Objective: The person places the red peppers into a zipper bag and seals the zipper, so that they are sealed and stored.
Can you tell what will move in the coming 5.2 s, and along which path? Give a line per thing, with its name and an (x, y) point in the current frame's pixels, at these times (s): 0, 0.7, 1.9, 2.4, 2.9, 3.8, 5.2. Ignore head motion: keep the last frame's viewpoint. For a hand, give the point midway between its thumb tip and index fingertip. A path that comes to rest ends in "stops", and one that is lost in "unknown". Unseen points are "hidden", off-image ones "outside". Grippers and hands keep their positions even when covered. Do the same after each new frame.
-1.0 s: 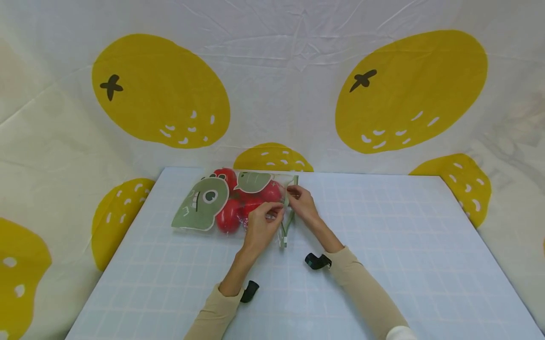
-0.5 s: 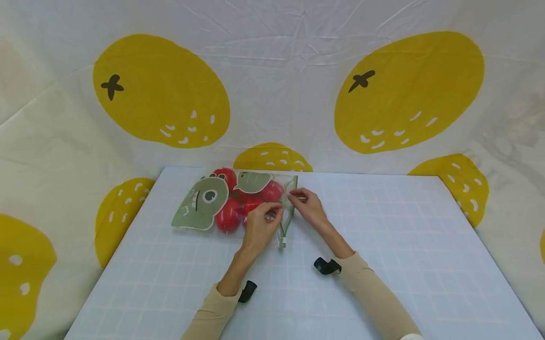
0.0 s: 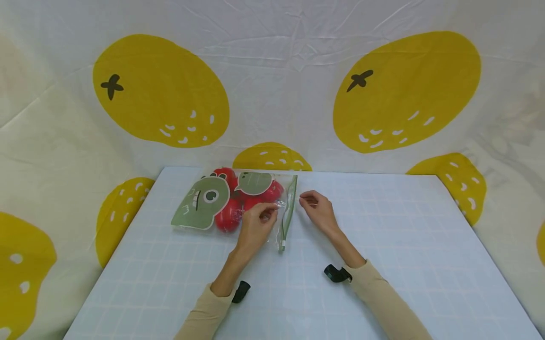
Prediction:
left hand: (277, 212) (265, 223) (278, 257) (284, 258) stops
right hand: (300, 199) (312, 214) (296, 245) (286, 245) (282, 247) (282, 243) (286, 222)

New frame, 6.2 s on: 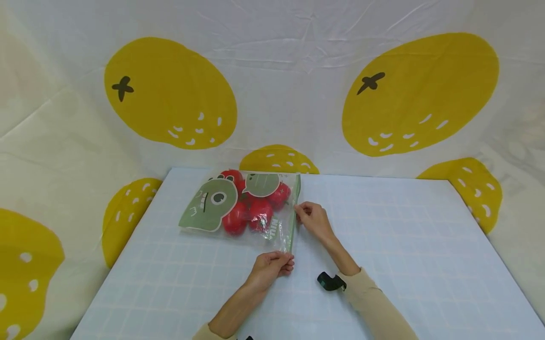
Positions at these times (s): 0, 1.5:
right hand: (295, 211) (296, 189)

